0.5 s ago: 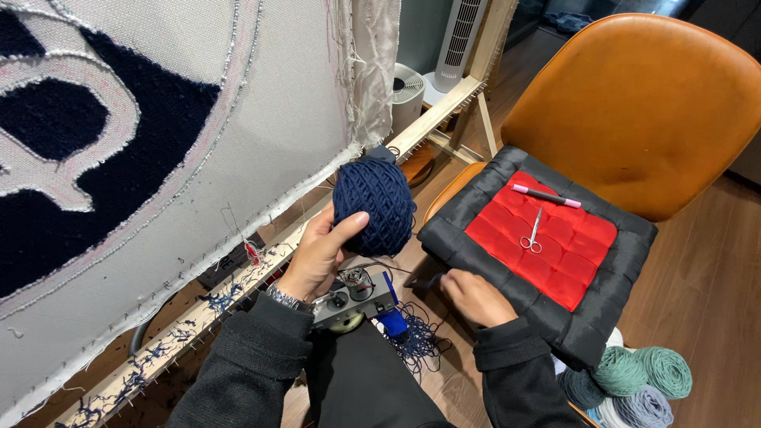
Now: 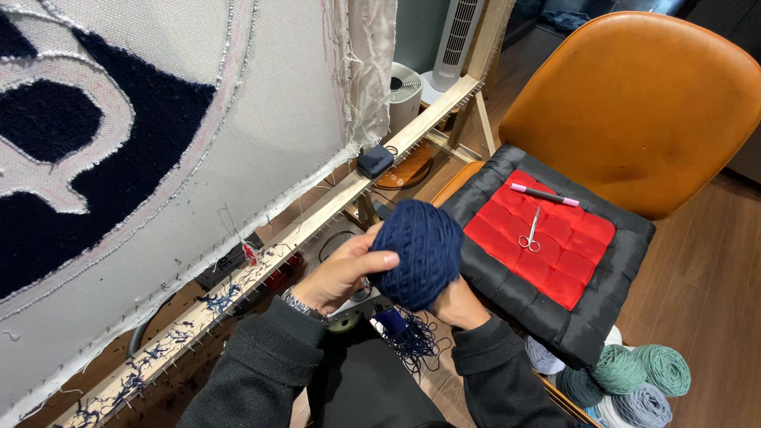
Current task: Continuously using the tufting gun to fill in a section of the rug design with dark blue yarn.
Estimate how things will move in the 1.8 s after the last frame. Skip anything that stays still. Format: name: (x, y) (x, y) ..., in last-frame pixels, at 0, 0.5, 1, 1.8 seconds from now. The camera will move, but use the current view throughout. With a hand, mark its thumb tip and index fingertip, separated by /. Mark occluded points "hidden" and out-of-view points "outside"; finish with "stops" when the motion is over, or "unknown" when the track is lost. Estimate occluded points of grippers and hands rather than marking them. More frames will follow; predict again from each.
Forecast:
dark blue yarn ball: (416, 253) (369, 218) (388, 222) (409, 294)
left hand: (404, 265)/(416, 259) (374, 233)/(375, 225) (383, 236)/(389, 227) (391, 309)/(411, 289)
right hand: (400, 286)/(421, 239) (475, 245)/(457, 261) (415, 295)/(434, 238) (431, 258)/(431, 246)

